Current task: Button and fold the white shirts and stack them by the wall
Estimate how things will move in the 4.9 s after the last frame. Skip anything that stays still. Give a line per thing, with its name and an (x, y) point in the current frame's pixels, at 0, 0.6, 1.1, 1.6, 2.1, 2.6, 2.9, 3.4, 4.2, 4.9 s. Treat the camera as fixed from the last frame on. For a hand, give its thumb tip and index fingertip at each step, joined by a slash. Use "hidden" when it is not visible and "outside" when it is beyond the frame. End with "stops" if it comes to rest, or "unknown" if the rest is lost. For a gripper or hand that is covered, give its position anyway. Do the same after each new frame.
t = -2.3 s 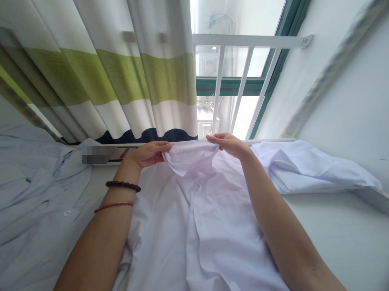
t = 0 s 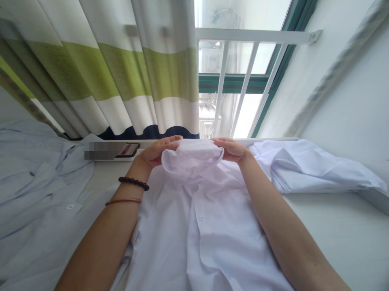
left hand: (180, 147)/(185, 141) (187, 153)/(193, 152) (187, 151)/(191, 147) (193, 153)/(191, 144) (190, 154)/(189, 149) (184, 136)/(186, 136) (185, 142)/(181, 139) (178, 141)/(178, 142) (187, 141)/(187, 143) (171, 152)/(164, 149)
right hand: (212, 142)/(207, 145) (210, 142)/(200, 134) (207, 149)/(203, 144) (207, 139)/(210, 138) (206, 139)/(206, 139) (203, 143)/(204, 139) (210, 141)/(209, 140) (214, 146)/(214, 148) (198, 147)/(206, 145) (208, 141)/(213, 144)

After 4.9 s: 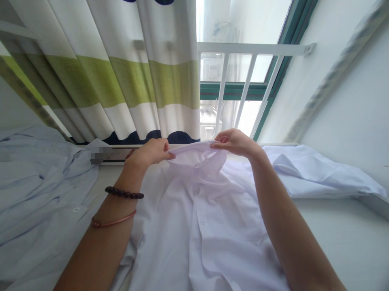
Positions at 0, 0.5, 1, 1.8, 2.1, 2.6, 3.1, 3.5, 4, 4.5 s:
left hand: (175, 157)/(168, 154) (170, 156)/(168, 160) (172, 155)/(167, 152) (168, 156)/(168, 153) (166, 153)/(168, 156) (170, 146)/(172, 146) (178, 130)/(180, 129) (179, 158)/(178, 154) (174, 154)/(175, 156) (175, 154)/(171, 158)
right hand: (210, 147)/(215, 149) (210, 144)/(210, 143) (214, 154)/(213, 150) (210, 146)/(209, 146) (211, 147)/(210, 146) (211, 137)/(211, 140) (223, 119)/(211, 134) (221, 143)/(215, 134) (226, 159)/(225, 158) (219, 146)/(222, 150)

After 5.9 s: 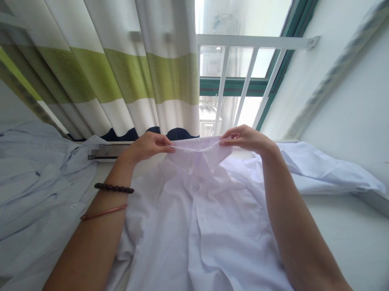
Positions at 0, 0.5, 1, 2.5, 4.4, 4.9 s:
white button-up shirt: (202, 217) (202, 218) (201, 217) (199, 192) (198, 191) (199, 188)
left hand: (175, 151)/(173, 151) (182, 159)/(179, 151) (176, 152)/(176, 153) (194, 141)/(194, 141) (195, 137)/(195, 138) (195, 137)/(195, 135)
right hand: (220, 144)/(220, 144) (217, 151)/(217, 142) (216, 148)/(216, 149) (206, 133)/(211, 136) (195, 162)/(196, 164) (197, 165)/(200, 171)

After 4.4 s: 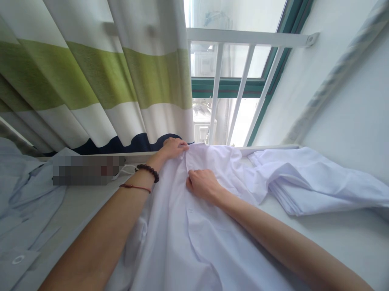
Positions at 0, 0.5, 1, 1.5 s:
left hand: (189, 147)/(188, 148) (189, 148)/(189, 145) (190, 170)/(186, 174) (191, 173)/(186, 175)
right hand: (189, 179)/(191, 181) (192, 183)/(196, 191) (181, 221)/(197, 212) (196, 217)/(207, 210)

